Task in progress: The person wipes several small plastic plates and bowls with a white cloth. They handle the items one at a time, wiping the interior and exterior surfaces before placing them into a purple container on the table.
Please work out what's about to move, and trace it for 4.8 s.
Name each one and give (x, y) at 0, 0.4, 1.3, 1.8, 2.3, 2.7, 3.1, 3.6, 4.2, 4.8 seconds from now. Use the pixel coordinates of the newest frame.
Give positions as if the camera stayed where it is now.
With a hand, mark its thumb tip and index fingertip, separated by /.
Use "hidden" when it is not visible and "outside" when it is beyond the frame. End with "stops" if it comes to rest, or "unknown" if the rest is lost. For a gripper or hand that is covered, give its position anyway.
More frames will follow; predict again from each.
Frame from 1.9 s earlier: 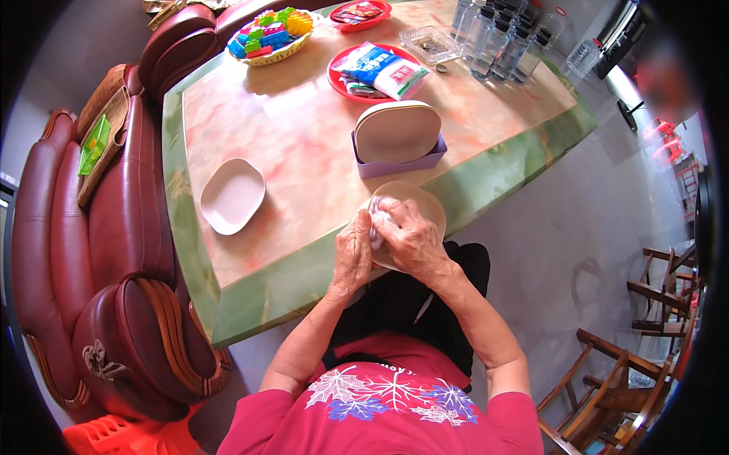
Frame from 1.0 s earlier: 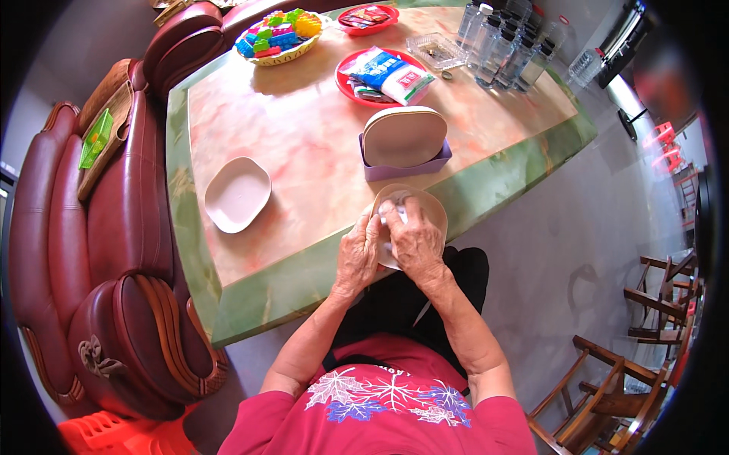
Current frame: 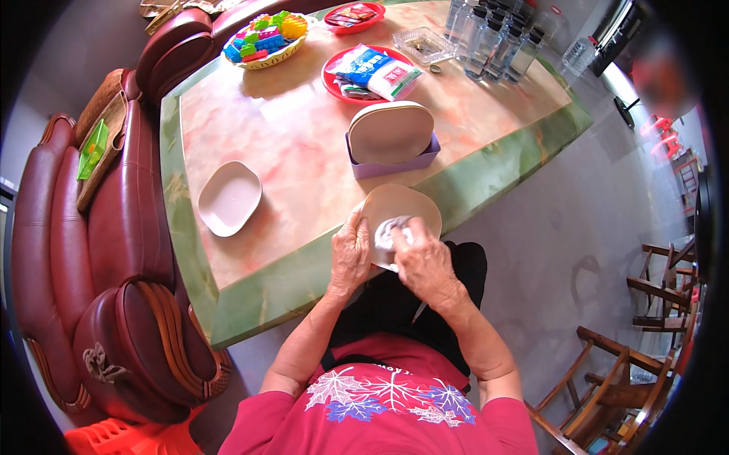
beige plastic plate: (400, 223) (401, 225) (411, 230) (412, 253) (395, 251) (396, 242) (404, 238) (417, 285) (396, 258) (386, 235)
white cloth: (392, 233) (383, 256) (439, 234) (437, 203) (414, 230) (420, 248) (399, 240) (428, 234) (433, 220) (391, 251)
left hand: (365, 218)/(365, 199) (365, 217)/(365, 201) (417, 249)/(409, 228) (407, 259)/(400, 233) (393, 263)/(389, 234) (382, 256)/(377, 231) (374, 250)/(385, 231) (412, 297)/(421, 263) (404, 283)/(400, 251) (359, 241)/(377, 225)
right hand: (400, 254)/(396, 233) (393, 273)/(391, 261) (426, 257)/(445, 225) (427, 214)/(439, 191) (412, 251)/(420, 222) (417, 268)/(424, 241) (403, 260)/(402, 231) (427, 250)/(433, 224) (428, 235)/(440, 214) (398, 271)/(396, 246)

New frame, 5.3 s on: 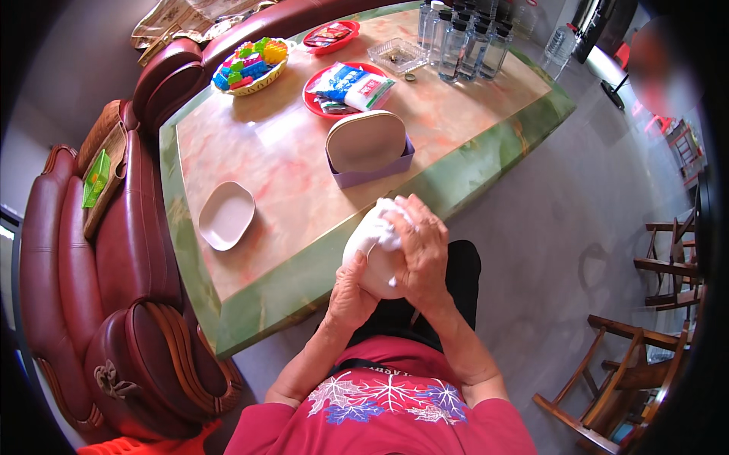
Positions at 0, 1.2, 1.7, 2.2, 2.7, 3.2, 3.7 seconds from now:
beige plastic plate: (377, 253) (378, 245) (393, 261) (404, 233) (390, 258) (389, 258) (383, 247)
white cloth: (386, 224) (407, 239) (396, 216) (450, 232) (436, 232) (435, 237) (390, 258)
left hand: (357, 251)/(374, 231) (338, 245)/(369, 229) (374, 256)/(393, 240) (427, 288)/(434, 258) (374, 250)/(367, 227) (371, 262)/(373, 237) (360, 251)/(363, 229)
right hand: (389, 242)/(390, 214) (411, 260)/(418, 230) (399, 235)/(404, 206) (419, 254)/(453, 212) (431, 243)/(435, 220) (445, 232)/(440, 209) (404, 275)/(395, 249)

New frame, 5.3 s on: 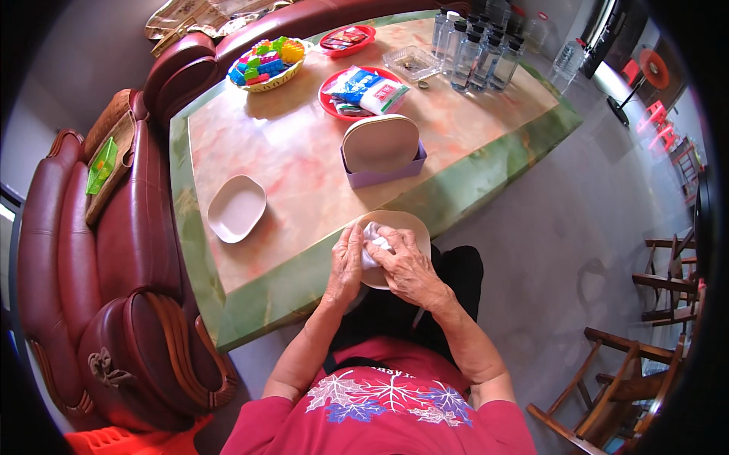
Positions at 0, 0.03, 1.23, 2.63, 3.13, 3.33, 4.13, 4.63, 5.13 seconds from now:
beige plastic plate: (394, 245) (394, 245) (379, 182) (383, 145) stops
white cloth: (375, 243) (375, 248) (432, 269) (444, 273) (443, 271) (443, 273) stops
beige plastic plate: (237, 208) (237, 208) (237, 208) (237, 208) (237, 208) (232, 212) (293, 201) (300, 223) (300, 203)
left hand: (360, 232)/(367, 221) (361, 233)/(367, 221) (349, 181)/(352, 160) (340, 151)/(334, 131) (261, 214)/(258, 211) (260, 211)/(258, 213) (290, 220)/(288, 220) (322, 250)/(321, 248) (292, 229)/(291, 224)
right hand: (381, 267)/(367, 245) (382, 272)/(366, 250) (426, 264)/(427, 264) (439, 270)/(444, 265) (437, 268)/(443, 264) (437, 270)/(443, 266) (434, 274)/(442, 268) stops

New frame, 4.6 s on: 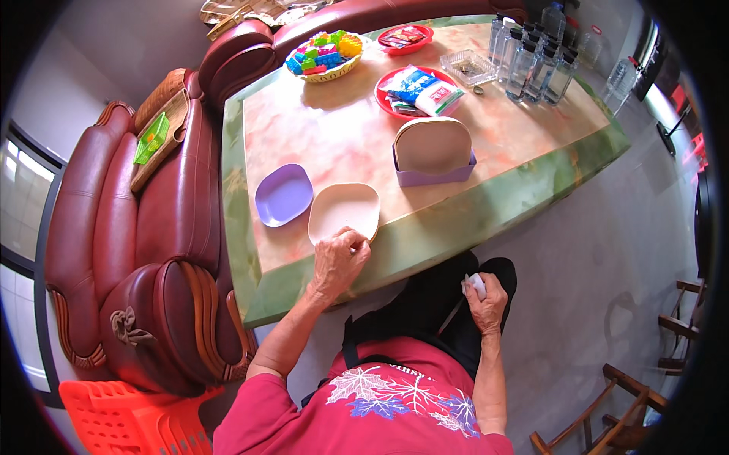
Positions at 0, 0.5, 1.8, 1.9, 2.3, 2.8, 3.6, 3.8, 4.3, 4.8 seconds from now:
white cloth: (475, 286) (474, 285) (424, 267) (415, 263) (441, 215) (419, 232) (440, 223) (454, 218) (431, 224) (421, 254)
beige plastic plate: (344, 214) (346, 194) (444, 228) (440, 225) (424, 250) (402, 260) (410, 245) (421, 253) (418, 255) (419, 273)
left hand: (363, 243)/(361, 241) (336, 218)/(335, 213) (423, 284)/(416, 265) (420, 285)/(413, 268) (425, 271)/(422, 250) (416, 289)/(416, 267) (405, 270)/(405, 241) (411, 278)/(408, 244) (423, 295)/(425, 263) (427, 300)/(434, 276)
right hand: (467, 282)/(477, 278) (466, 282)/(477, 278) (418, 288)/(428, 260) (411, 282)/(416, 250) (432, 226)/(436, 202) (416, 245)/(422, 219) (434, 239)/(445, 214) (448, 228)/(450, 209) (426, 246)/(433, 217) (416, 274)/(423, 244)

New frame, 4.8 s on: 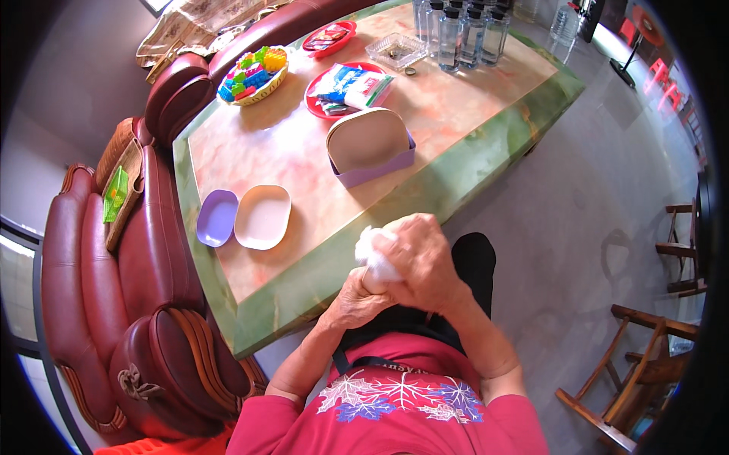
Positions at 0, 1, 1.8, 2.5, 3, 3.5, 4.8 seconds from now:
white cloth: (375, 254) (346, 269) (377, 242) (354, 281) (440, 208) (377, 231) (413, 252)
beige plastic plate: (379, 273) (394, 239) (364, 241) (404, 242) (398, 253) (365, 254) (371, 243)
left hand: (398, 296)/(400, 271) (386, 284)/(380, 257) (352, 261)/(361, 232) (391, 284)/(383, 242) (402, 286)/(402, 263) (389, 286)/(383, 250) (343, 251)/(353, 230)
right hand: (375, 274)/(373, 243) (360, 279)/(349, 255) (377, 258)/(380, 233) (367, 284)/(359, 264) (434, 215)/(430, 204) (379, 247)/(384, 220) (409, 260)/(416, 234)

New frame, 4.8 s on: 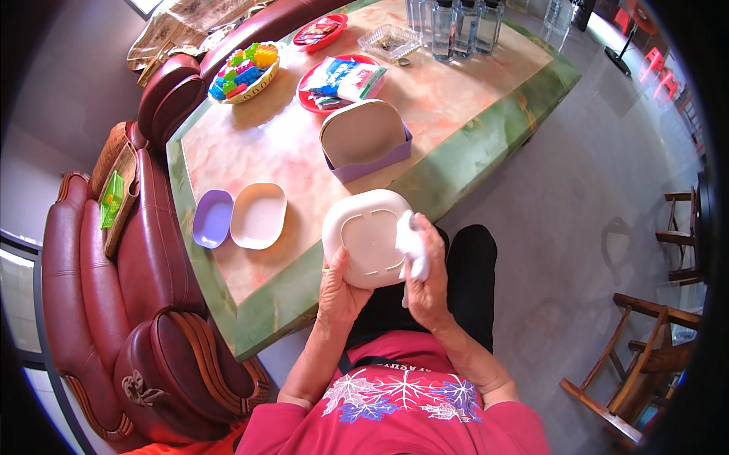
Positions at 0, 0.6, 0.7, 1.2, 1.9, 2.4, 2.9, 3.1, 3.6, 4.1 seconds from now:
white cloth: (411, 247) (370, 232) (355, 259) (402, 263) (451, 237) (393, 239) (368, 235) (384, 211) (372, 256) (392, 261)
beige plastic plate: (368, 239) (373, 255) (384, 237) (378, 240) (398, 254) (389, 247) (381, 236) (377, 240) (382, 234) (384, 238)
left hand: (340, 248)/(350, 226) (343, 252)/(365, 231) (335, 252)/(366, 234) (339, 238)/(364, 221) (385, 260)/(380, 237) (378, 255)/(364, 222) (357, 241)/(352, 218) (359, 244)/(349, 219) (358, 246)/(349, 222) (361, 242)/(354, 218)
right hand: (408, 255)/(414, 228) (372, 258)/(361, 226) (365, 276)/(351, 255) (398, 281)/(395, 261) (437, 234)/(437, 223) (397, 264)/(393, 226) (374, 247)/(363, 229) (396, 223)/(388, 207) (378, 282)/(365, 264) (398, 285)/(388, 267)

